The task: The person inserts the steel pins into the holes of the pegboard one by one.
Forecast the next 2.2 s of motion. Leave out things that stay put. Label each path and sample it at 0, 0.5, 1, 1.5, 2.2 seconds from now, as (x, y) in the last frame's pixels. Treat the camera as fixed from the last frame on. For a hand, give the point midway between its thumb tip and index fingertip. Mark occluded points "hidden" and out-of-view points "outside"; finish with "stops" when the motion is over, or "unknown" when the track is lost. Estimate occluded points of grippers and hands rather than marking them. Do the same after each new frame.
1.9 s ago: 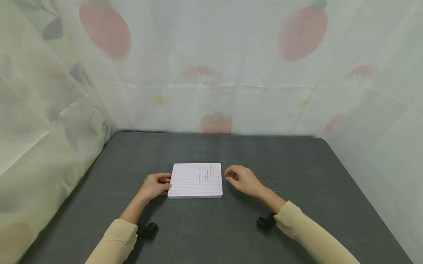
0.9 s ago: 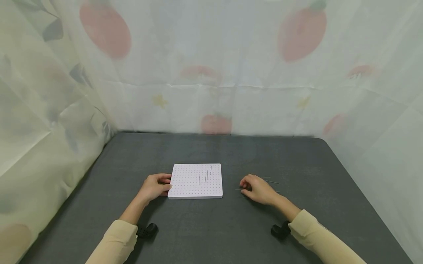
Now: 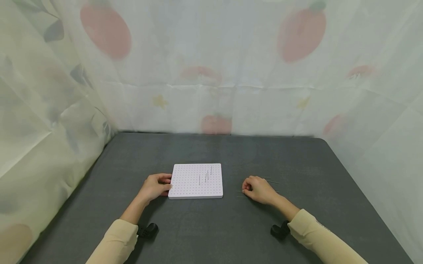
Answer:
thin steel pin: (245, 189) hidden hidden hidden (229, 172)
right hand: (240, 192) (239, 192) (237, 185) (232, 178) (224, 174)

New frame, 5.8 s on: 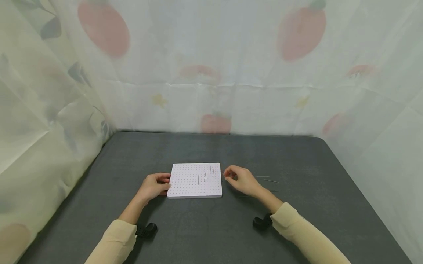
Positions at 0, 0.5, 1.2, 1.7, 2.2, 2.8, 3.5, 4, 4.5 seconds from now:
thin steel pin: hidden hidden (244, 196) (243, 196) (243, 196) hidden hidden (232, 179) (223, 176)
right hand: (221, 178) (227, 187) (236, 197) (236, 198) (238, 198) (238, 198) (232, 188) (226, 182) (219, 178)

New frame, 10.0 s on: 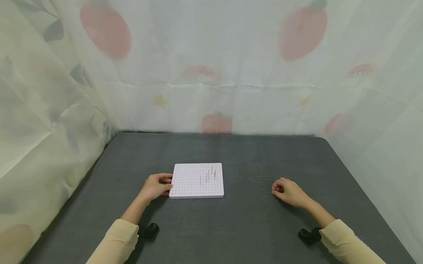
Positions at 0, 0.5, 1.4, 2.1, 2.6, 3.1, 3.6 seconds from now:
thin steel pin: (274, 192) (272, 193) hidden (261, 176) (251, 175) (239, 173) (230, 174)
right hand: (269, 194) (269, 193) (264, 184) (255, 178) (245, 177) (233, 175) (224, 175)

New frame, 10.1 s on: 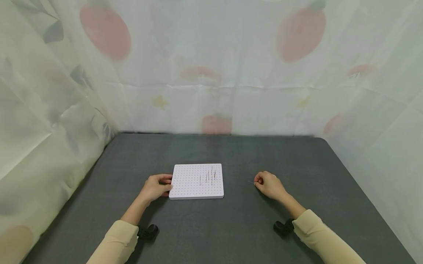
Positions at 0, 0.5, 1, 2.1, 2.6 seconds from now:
thin steel pin: (256, 182) (256, 182) (254, 181) (239, 174) hidden
right hand: (252, 185) (252, 185) (249, 183) (233, 175) unknown

